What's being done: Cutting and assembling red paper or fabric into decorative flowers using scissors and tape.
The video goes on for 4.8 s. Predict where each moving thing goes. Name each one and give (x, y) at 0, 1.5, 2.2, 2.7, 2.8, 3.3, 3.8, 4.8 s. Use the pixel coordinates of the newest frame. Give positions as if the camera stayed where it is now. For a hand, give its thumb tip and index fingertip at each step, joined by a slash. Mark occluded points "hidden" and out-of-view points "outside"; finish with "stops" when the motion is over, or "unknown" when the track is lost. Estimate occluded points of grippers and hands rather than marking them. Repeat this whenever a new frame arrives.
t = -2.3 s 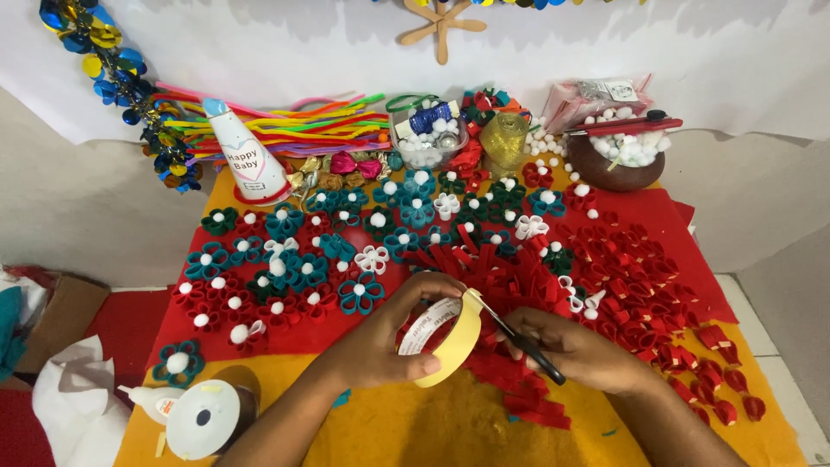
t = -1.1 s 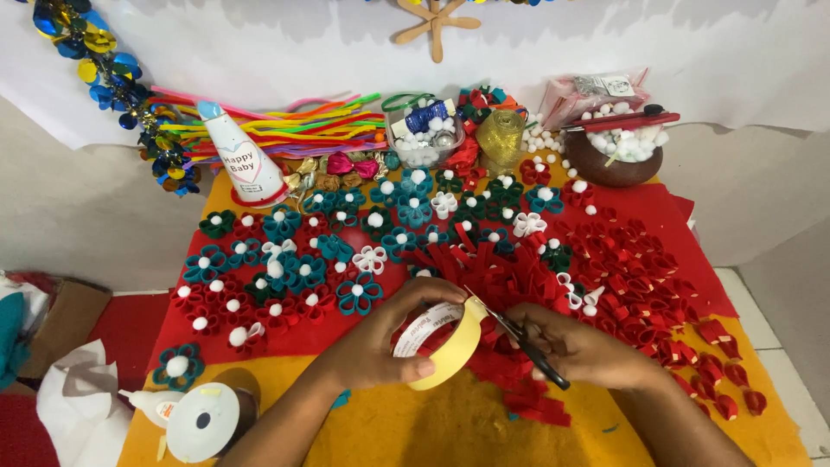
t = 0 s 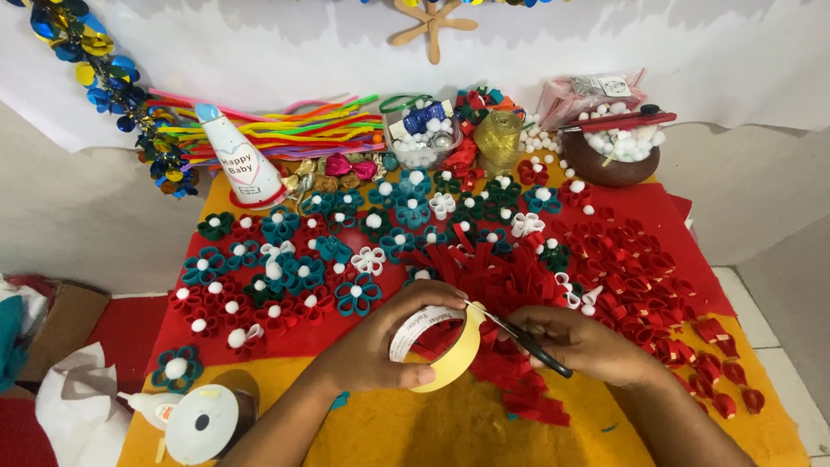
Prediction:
yellow tape roll: (436, 346) (441, 354) (436, 401) stops
black-handled scissors: (519, 335) (537, 307) (496, 313) (486, 321) (488, 333) (449, 394) stops
small piece of yellow tape: hidden hidden (455, 307) (444, 309) (442, 297) (424, 276) (430, 273) (431, 256)
left hand: (433, 370)/(464, 307) (447, 385)/(470, 317) (447, 316)/(447, 299) (446, 314)/(444, 304) (437, 303)/(440, 297) (418, 285)/(423, 277) (420, 289)/(430, 275) (424, 295)/(428, 258)
right hand: (518, 347)/(493, 332) (547, 334)/(510, 316) (501, 339)/(509, 284) (499, 345)/(501, 299) (500, 355)/(499, 315) (473, 412)/(469, 394) (530, 291)/(546, 311) (478, 320)/(460, 293)

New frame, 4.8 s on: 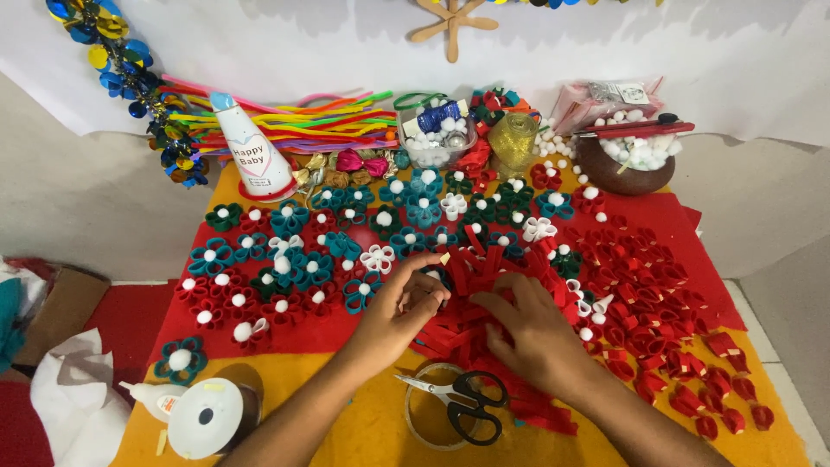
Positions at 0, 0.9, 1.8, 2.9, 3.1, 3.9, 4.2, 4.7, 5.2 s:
small piece of yellow tape: (445, 258) (455, 275) (433, 249) (457, 286) (460, 288) (474, 291) (470, 287) (468, 291) (461, 284)
red felt strip: hidden (472, 311) (498, 302) (461, 337) (477, 323) (471, 321) stops
left hand: (437, 297)/(442, 260) (454, 312)/(455, 275) (429, 295)/(431, 249) (459, 329)/(459, 284) (459, 330)/(460, 285) (466, 337)/(469, 286) (469, 336)/(468, 284) (463, 334)/(466, 287) (462, 328)/(458, 282)
right hand: (488, 325)/(472, 296) (486, 317)/(479, 308) (501, 307)/(493, 295) (468, 346)/(463, 334) (478, 331)/(474, 323) (481, 326)/(470, 312) (478, 329)/(476, 319) (493, 321)/(486, 316) (490, 313)/(499, 316)

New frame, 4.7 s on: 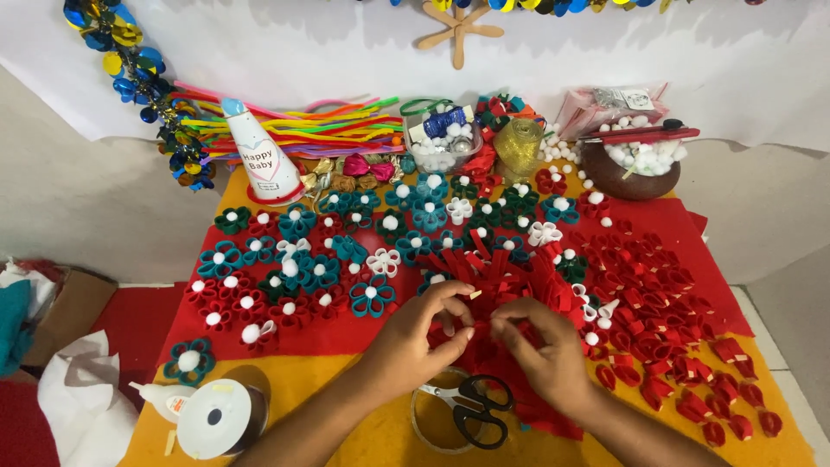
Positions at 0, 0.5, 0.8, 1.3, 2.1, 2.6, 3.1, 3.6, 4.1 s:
small piece of yellow tape: (475, 294) (468, 287) (475, 294) (476, 293) (476, 293) (489, 307) (492, 317) (489, 305) (497, 309)
red felt strip: (481, 326) (475, 325) (479, 328) (478, 329) (478, 330) (482, 344) (483, 345) (479, 332) (473, 331)
left hand: (469, 337)/(472, 291) (468, 331)/(464, 285) (473, 338)/(474, 292) (472, 340)/(473, 290) (473, 338)/(475, 290) (479, 354)/(487, 302) (480, 355)/(491, 310) (471, 340)/(474, 290) (478, 338)/(479, 327)
right hand: (499, 325)/(492, 320) (496, 316)/(505, 319) (483, 338)/(482, 320) (488, 333)/(485, 323) (482, 336)/(486, 323) (497, 322)/(495, 302) (500, 321)/(497, 315) (487, 343)/(497, 303) (492, 339)/(503, 307)

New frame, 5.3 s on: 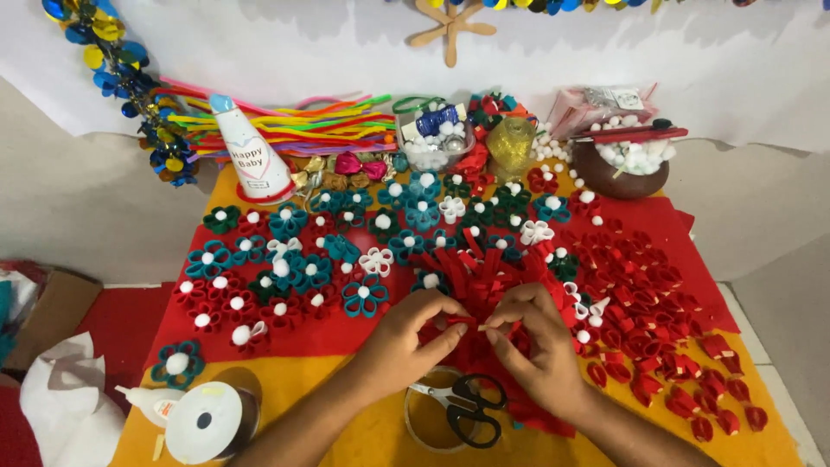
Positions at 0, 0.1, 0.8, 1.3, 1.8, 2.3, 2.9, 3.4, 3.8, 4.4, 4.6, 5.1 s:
red felt strip: (460, 320) (462, 322) (464, 322) (464, 325) (464, 330) (467, 335) (471, 334) (466, 332) (471, 319) stops
left hand: (462, 331)/(464, 321) (464, 333)/(466, 320) (467, 334)/(471, 321) (468, 337)/(472, 324) (470, 342)/(474, 330) (474, 345)/(474, 334) (475, 342)/(470, 336) (473, 340)/(466, 329) (466, 325)/(466, 316) (467, 330)/(474, 319) (464, 323)/(470, 293) (462, 323)/(465, 307)
right hand: (492, 330)/(489, 324) (488, 332)/(487, 327) (485, 331)/(485, 324) (485, 329)/(486, 322) (483, 333)/(487, 324) (483, 338)/(494, 335) (481, 338)/(479, 323) (477, 340)/(478, 332) (480, 337)/(481, 305) (479, 336)/(484, 325) (485, 331)/(493, 326) (489, 332)/(497, 330)

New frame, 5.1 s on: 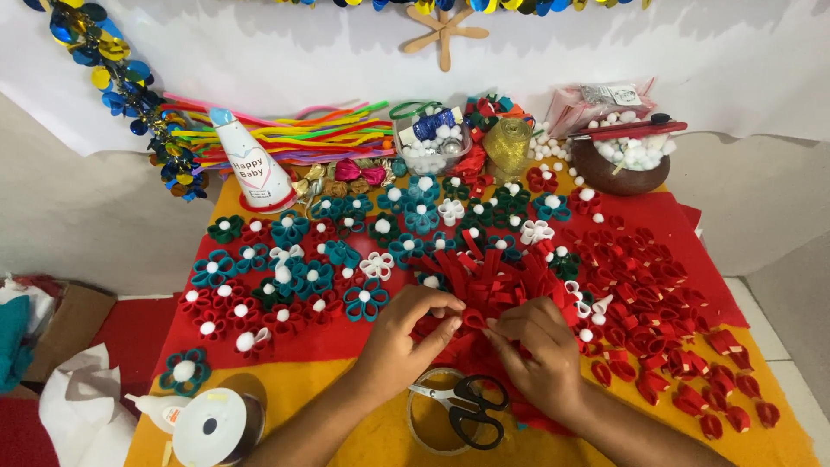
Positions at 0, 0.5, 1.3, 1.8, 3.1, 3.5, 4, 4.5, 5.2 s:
yellow tape roll: (445, 410) (445, 410) (445, 410) (445, 410) (443, 410) (456, 365) (454, 354) (464, 347) (468, 297)
black-handled scissors: (462, 403) (462, 403) (462, 403) (462, 403) (518, 285) (535, 286) (532, 314) (529, 303) (531, 265)
red felt strip: (473, 320) (486, 317) (740, 341) (722, 350) hidden hidden hidden hidden hidden
left hand: (457, 323)/(461, 307) (453, 316)/(456, 299) (457, 322)/(464, 307) (456, 320)/(463, 305) outside/(488, 365) (457, 404)/(470, 330) (460, 375)/(472, 316) (445, 319)/(452, 285) (493, 347)/(506, 273)
right hand: (486, 332)/(494, 329) (491, 330)/(501, 329) (754, 336)/(739, 332) (723, 349)/(719, 342) (525, 303)/(515, 294) (547, 311)/(500, 306) (502, 343)/(499, 322) (499, 319)/(501, 321) (495, 275)/(502, 279)

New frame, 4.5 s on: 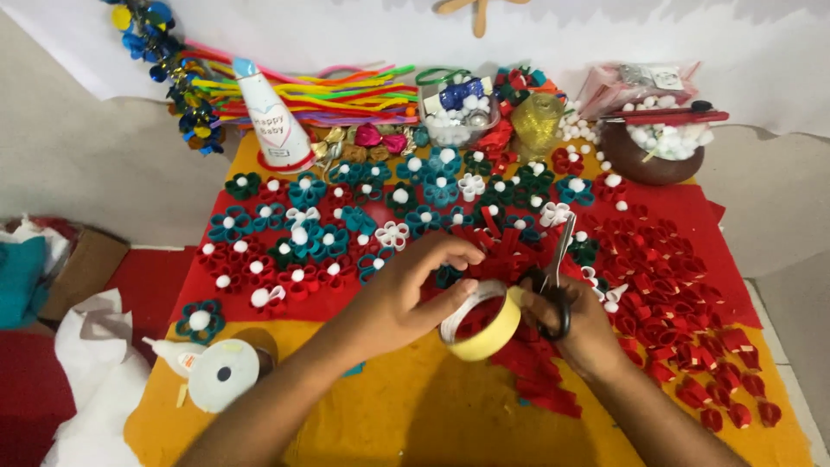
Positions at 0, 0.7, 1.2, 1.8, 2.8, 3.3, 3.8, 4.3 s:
yellow tape roll: (481, 320) (489, 271) (485, 288) (479, 287) (466, 288) (452, 272) stops
black-handled scissors: (551, 283) (558, 244) (558, 261) (559, 298) (565, 251) (534, 288) (532, 292) (522, 290)
left hand: (471, 290)/(480, 257) (514, 321)/(535, 250) (507, 338)/(523, 248) (499, 317)/(515, 255) (487, 306)/(522, 249) (479, 283)/(503, 214) (485, 284)/(508, 214) (484, 281)/(503, 210)
right hand: (518, 296)/(519, 298) (519, 252)/(525, 257) (524, 274)/(528, 274) (532, 294)/(536, 297) (537, 259)/(525, 263) (529, 309)/(508, 312) (510, 313)/(520, 313) (500, 312)/(532, 304)

